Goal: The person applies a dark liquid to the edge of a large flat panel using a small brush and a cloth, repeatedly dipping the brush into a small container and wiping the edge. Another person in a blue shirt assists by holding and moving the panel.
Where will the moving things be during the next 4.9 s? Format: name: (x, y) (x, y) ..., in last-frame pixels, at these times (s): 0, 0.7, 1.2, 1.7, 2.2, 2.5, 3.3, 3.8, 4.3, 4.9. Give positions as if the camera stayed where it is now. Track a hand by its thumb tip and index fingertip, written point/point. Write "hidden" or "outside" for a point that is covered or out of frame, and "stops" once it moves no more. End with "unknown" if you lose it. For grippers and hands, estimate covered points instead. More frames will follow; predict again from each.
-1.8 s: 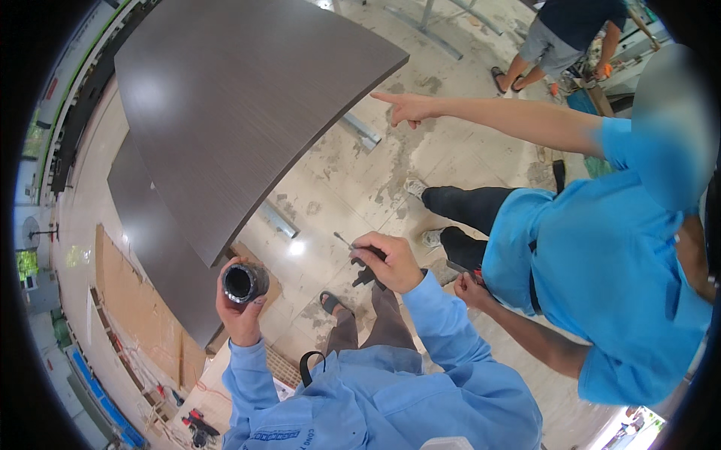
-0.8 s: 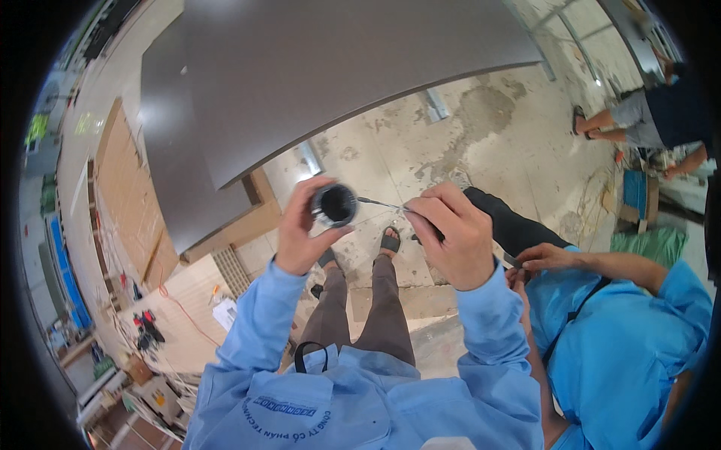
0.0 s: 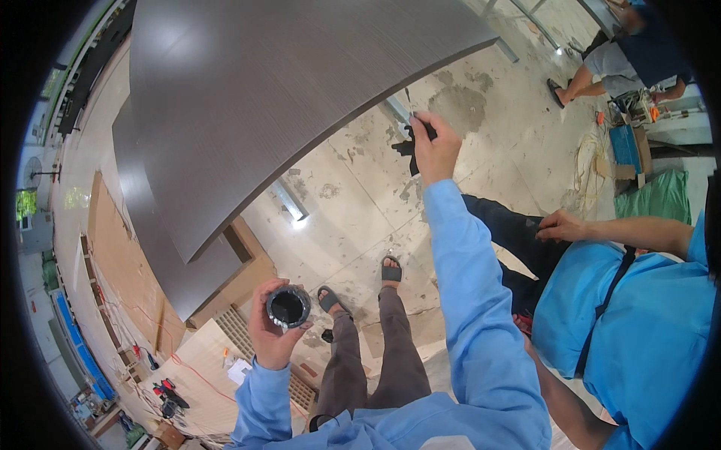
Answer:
small jar of dark liquid: (287, 307) (309, 306) (303, 308) (299, 312) (294, 313) (287, 319) (272, 329) (265, 332) stops
small thin brush: (411, 107) (393, 110) (388, 114) (379, 121) (329, 158) (313, 169) (331, 164) (343, 147) (297, 180) (357, 146)
black cloth: (410, 147) (400, 140) (383, 152) (385, 145) (338, 194) (331, 199) (330, 201) (350, 172) (307, 208) (365, 170)
left hand: (315, 323)/(282, 284) (335, 324)/(304, 283) (328, 326)/(297, 285) (325, 328)/(292, 288) (320, 330)/(288, 291) (313, 335)/(282, 296) (296, 345)/(264, 306) (288, 346)/(258, 310) (285, 346)/(255, 311) (283, 345)/(252, 311)
right hand: (414, 121)/(416, 117) (402, 116)/(403, 110) (386, 127)/(387, 122) (377, 137)/(375, 132) (344, 155)/(343, 150) (339, 166)/(336, 163) (334, 168)/(336, 163) (338, 161)/(339, 157) (298, 196)/(296, 193) (357, 154)/(359, 150)

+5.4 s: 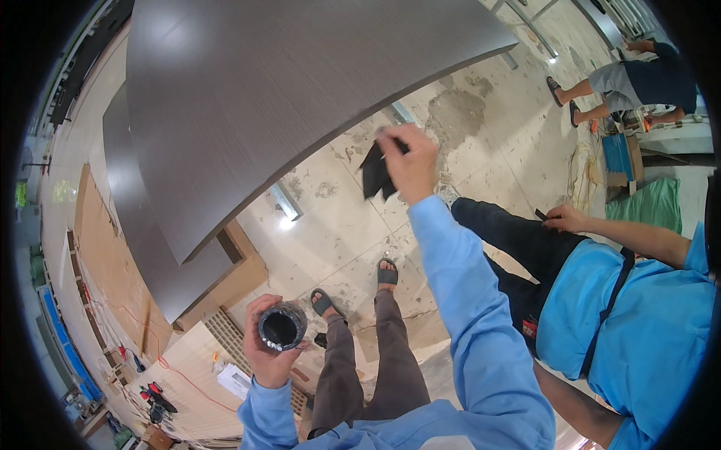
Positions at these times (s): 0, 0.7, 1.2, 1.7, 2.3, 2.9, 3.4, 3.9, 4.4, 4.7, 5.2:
small jar of dark liquid: (282, 326) (281, 323) (266, 337) (242, 351) (238, 358) (230, 358) (212, 359) (205, 364) (202, 367) stops
small thin brush: (377, 128) (410, 102) (316, 166) (264, 210) (269, 203) (259, 218) (244, 237) (261, 214) (252, 227) (245, 234) (221, 255)
black cloth: (377, 170) (412, 140) (332, 189) (281, 245) (285, 232) (273, 238) (250, 275) (270, 238) (261, 248) (254, 252) (233, 277)
left hand: (312, 342)/(272, 301) (312, 338)/(274, 297) (296, 352)/(258, 313) (267, 367)/(233, 328) (262, 374)/(230, 335) (254, 373)/(221, 335) (234, 375)/(205, 338) (225, 379)/(199, 344) (223, 382)/(197, 347) stops
right hand: (390, 130)/(394, 126) (410, 121)/(411, 117) (323, 174)/(321, 170) (277, 220)/(275, 215) (287, 204)/(288, 199) (265, 226)/(261, 222) (250, 241)/(247, 238) (261, 227)/(265, 225) (258, 232)/(259, 229) (245, 240)/(245, 239) (228, 257)/(230, 256)

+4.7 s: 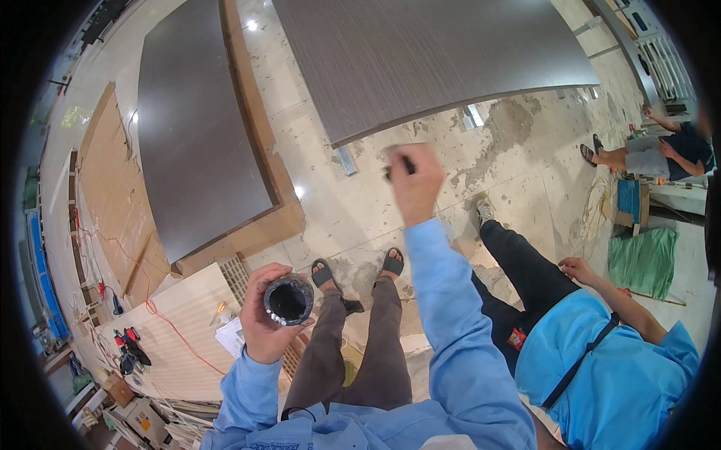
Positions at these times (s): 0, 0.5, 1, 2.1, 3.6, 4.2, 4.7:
small jar of dark liquid: (288, 299) (283, 303) (269, 304) (234, 303) (242, 301) stops
small thin brush: (393, 147) (347, 164) (394, 142) (362, 165) hidden hidden (375, 154)
black cloth: (397, 169) (354, 193) (373, 192) (362, 196) (370, 195) (391, 181) (368, 195)
left hand: (316, 321)/(284, 271) (311, 324)/(279, 276) (297, 326)/(263, 278) (262, 321)/(228, 275) (271, 323)/(238, 274) stops
right hand: (389, 154)/(393, 152) (356, 168)/(361, 168) (380, 159)/(388, 155) (366, 168)/(369, 165) (383, 164)/(384, 160) (403, 153)/(406, 150) (384, 159)/(383, 155)

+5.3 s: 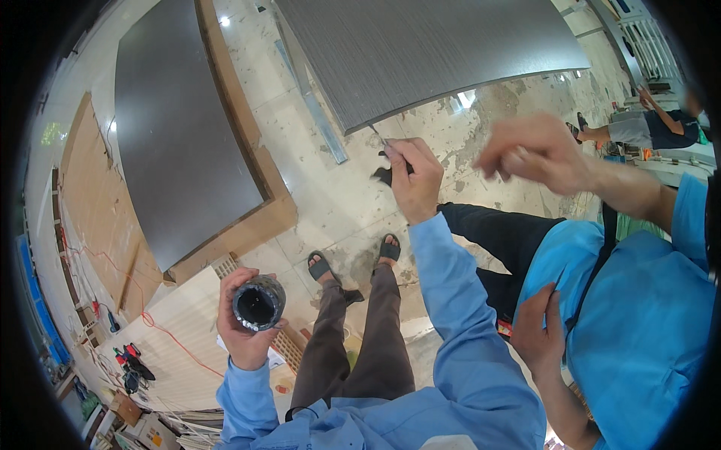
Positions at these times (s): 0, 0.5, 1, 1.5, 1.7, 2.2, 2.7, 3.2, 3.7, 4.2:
small jar of dark liquid: (258, 304) (256, 306) (260, 333) (272, 383) (259, 390) (191, 366) (160, 343) (152, 341) (151, 348) (155, 354)
small thin brush: (380, 137) (319, 226) (392, 297) hidden hidden hidden hidden hidden (415, 346) (410, 348)
black cloth: (386, 173) (332, 263) hidden hidden hidden hidden hidden (406, 366) stops
left hand: (290, 323)/(248, 275) (289, 323)/(247, 278) (293, 354)/(250, 300) (308, 398)/(252, 358) (296, 403)/(237, 372) (226, 385)/(169, 346) (190, 366)/(145, 322) (179, 364)/(138, 316) (179, 372)/(136, 325) (182, 377)/(140, 334)
right hand: (390, 147)/(389, 143) (333, 238)/(330, 234) (390, 303)/(394, 300) (417, 338)/(419, 337) (430, 340)/(431, 338) (426, 340)/(426, 337) (407, 350)/(408, 347) (402, 358)/(406, 354) (409, 356)/(412, 352) (403, 358)/(408, 354)

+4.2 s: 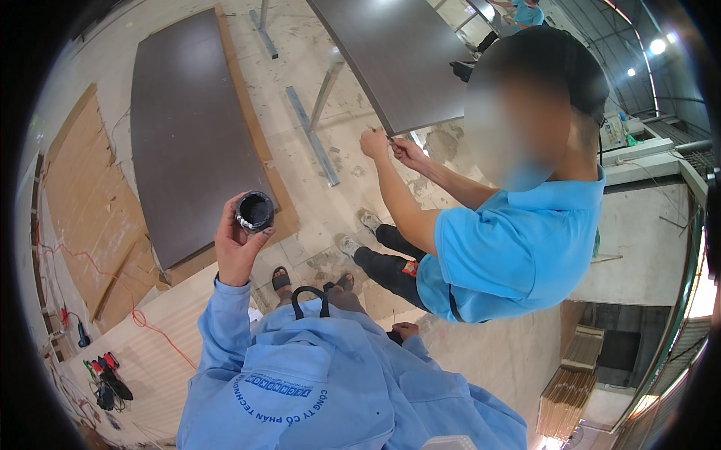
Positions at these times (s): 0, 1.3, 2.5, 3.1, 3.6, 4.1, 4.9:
small jar of dark liquid: (255, 211) (258, 215) (259, 215) (258, 215) (257, 216) (257, 215) (311, 210)
small thin brush: (394, 317) (392, 321) (389, 320) (387, 318) (387, 319) (389, 314) (346, 212)
black cloth: (394, 336) (391, 340) (388, 341) (388, 339) (386, 339) (387, 335) (372, 236)
left hand: (272, 231)/(249, 195) (277, 235)/(256, 197) (276, 236)/(256, 198) (275, 236)/(254, 197) (273, 236)/(253, 198) (273, 236)/(254, 198) (320, 234)/(311, 191)
right hand: (390, 326)/(393, 325) (388, 328)/(390, 327) (385, 329)/(387, 328) (384, 327)/(386, 326) (383, 327)/(385, 326) (385, 321)/(388, 320) (377, 219)/(376, 213)

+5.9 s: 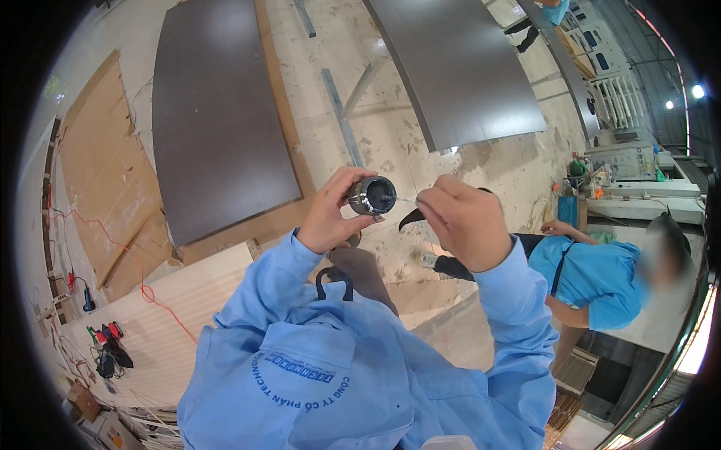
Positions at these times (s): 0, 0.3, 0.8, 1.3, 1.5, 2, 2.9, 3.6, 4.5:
small jar of dark liquid: (373, 196) (397, 147) (420, 83) (429, 35) (434, 35) (445, 35) (394, 64) (393, 69) (393, 70)
small thin brush: (402, 199) (431, 142) (455, 76) (454, 30) (459, 28) (451, 64) (411, 184) (420, 188) (415, 190)
black cloth: (411, 218) (431, 163) (454, 91) (468, 45) (467, 36) (449, 73) (387, 171) (397, 186) (396, 194)
left hand: (377, 222)/(374, 176) (403, 173)/(398, 132) (425, 104)/(421, 69) (427, 48)/(437, 29) (429, 46)/(443, 31) (431, 39)/(457, 36) (376, 61)/(401, 77) (372, 67)/(402, 82) (373, 69)/(402, 82)
right hand: (434, 207)/(434, 202) (449, 146)/(452, 145) (473, 84)/(474, 80) (467, 39)/(470, 35) (474, 41)/(475, 35) (452, 73)/(459, 72) (401, 182)/(402, 186) (409, 193)/(412, 194) (409, 194)/(414, 194)

